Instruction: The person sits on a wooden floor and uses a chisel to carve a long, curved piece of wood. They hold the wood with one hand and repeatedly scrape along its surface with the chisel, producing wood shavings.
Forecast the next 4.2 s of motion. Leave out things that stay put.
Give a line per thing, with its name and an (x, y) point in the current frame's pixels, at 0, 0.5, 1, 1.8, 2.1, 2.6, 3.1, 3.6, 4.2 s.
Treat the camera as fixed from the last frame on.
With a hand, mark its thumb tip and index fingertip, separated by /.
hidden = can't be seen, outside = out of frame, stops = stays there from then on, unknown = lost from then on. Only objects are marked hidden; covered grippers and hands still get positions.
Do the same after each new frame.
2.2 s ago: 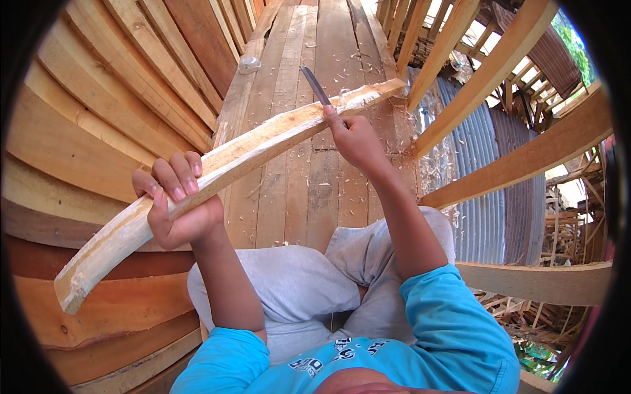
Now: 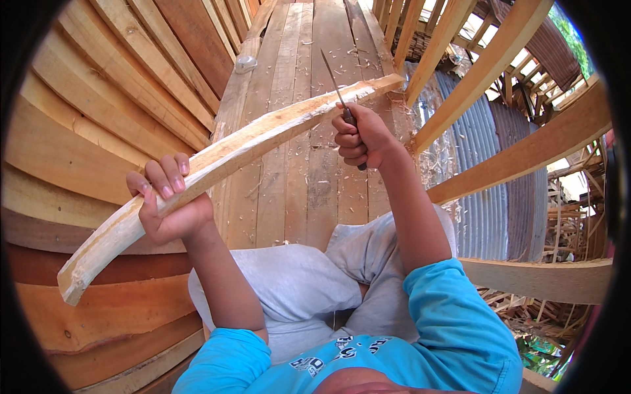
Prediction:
long curved pale wood piece: (240, 149) (239, 146) (230, 152) (227, 153) (229, 150) (232, 150) stops
knife-like carving tool with dark handle: (344, 105) (382, 146) (352, 127) (387, 116) (369, 119) (335, 134) (361, 120) (375, 119) (394, 116)
right hand: (342, 103)/(357, 129) (387, 139)/(396, 155) (358, 135)/(369, 140) (389, 130)/(395, 123) (367, 137)/(374, 128) (351, 140)/(347, 130) (369, 133)/(378, 125) (379, 130)/(383, 129) (391, 129)/(406, 129)

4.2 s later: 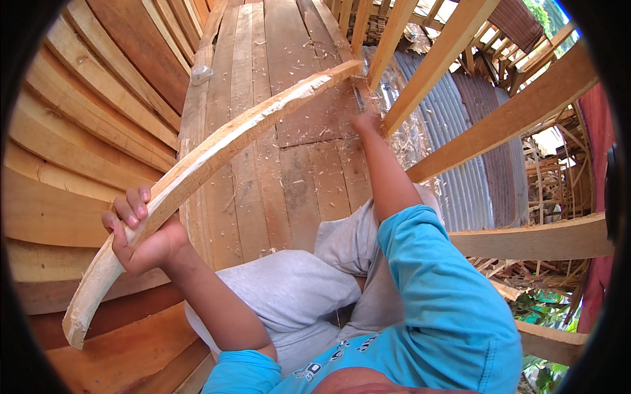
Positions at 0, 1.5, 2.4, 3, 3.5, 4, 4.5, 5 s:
long curved pale wood piece: (200, 164) (215, 147) (191, 166) (192, 170) (181, 182) (175, 185) (178, 183) (193, 169)
knife-like carving tool with dark handle: (360, 102) (315, 112) (294, 98) (294, 98) (292, 104) (270, 120) (271, 114) (273, 113)
left hand: (118, 221)/(120, 227) (118, 217)/(117, 219) (75, 257)/(84, 252) (101, 253)/(98, 239) (109, 237)/(114, 234) (108, 239)/(112, 236) (107, 235)/(112, 236) (109, 232)/(112, 234)
right hand: (358, 115)/(374, 113) (318, 131)/(325, 128) (304, 117)/(304, 119) (306, 119)/(309, 119) (301, 126)/(307, 128) (284, 133)/(299, 144) (284, 126)/(299, 144) (291, 113)/(298, 137)

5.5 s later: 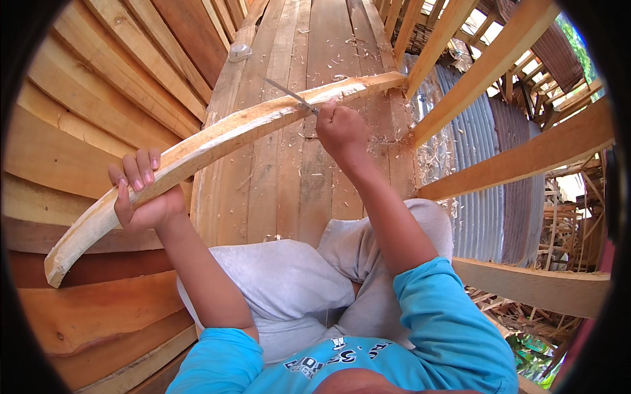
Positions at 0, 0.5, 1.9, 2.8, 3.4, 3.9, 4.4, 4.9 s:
long curved pale wood piece: (217, 140) (211, 146) (201, 152) (217, 140) (218, 143) (199, 159) (205, 153) (200, 158)
knife-like carving tool with dark handle: (306, 103) (284, 116) (327, 99) (341, 90) (324, 97) (306, 116) (321, 102) (302, 113)
left hand: (124, 185)/(127, 187) (113, 193)/(118, 194) (123, 186)/(126, 188) (124, 180)/(128, 186) (150, 173)/(148, 175) (108, 206)/(111, 203) (113, 198)/(116, 199) (112, 200)/(115, 200)
right hand: (324, 105)/(326, 129) (315, 108)/(324, 137) (347, 103)/(347, 122) (361, 95)/(357, 114) (350, 101)/(350, 118) (336, 113)/(339, 137) (343, 109)/(343, 129) (325, 118)/(328, 140)

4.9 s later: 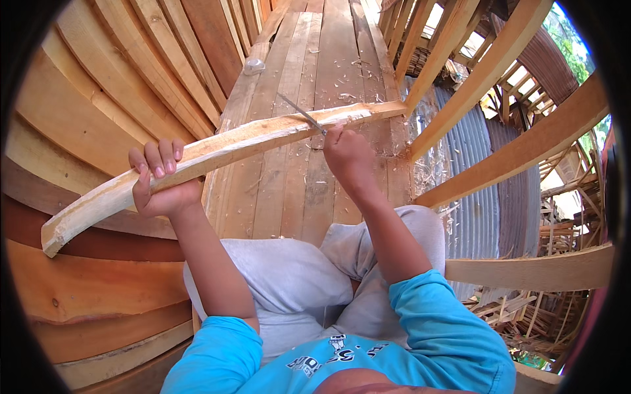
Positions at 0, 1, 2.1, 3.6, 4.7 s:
long curved pale wood piece: (229, 147) (232, 144) (243, 139) (237, 142) (239, 143)
knife-like carving tool with dark handle: (314, 121) (313, 117) (353, 115) (347, 116) (327, 114)
right hand: (334, 127)/(335, 147) (337, 122)/(338, 144) (365, 117)/(360, 137) (359, 122)/(355, 141) (356, 114)/(350, 133)

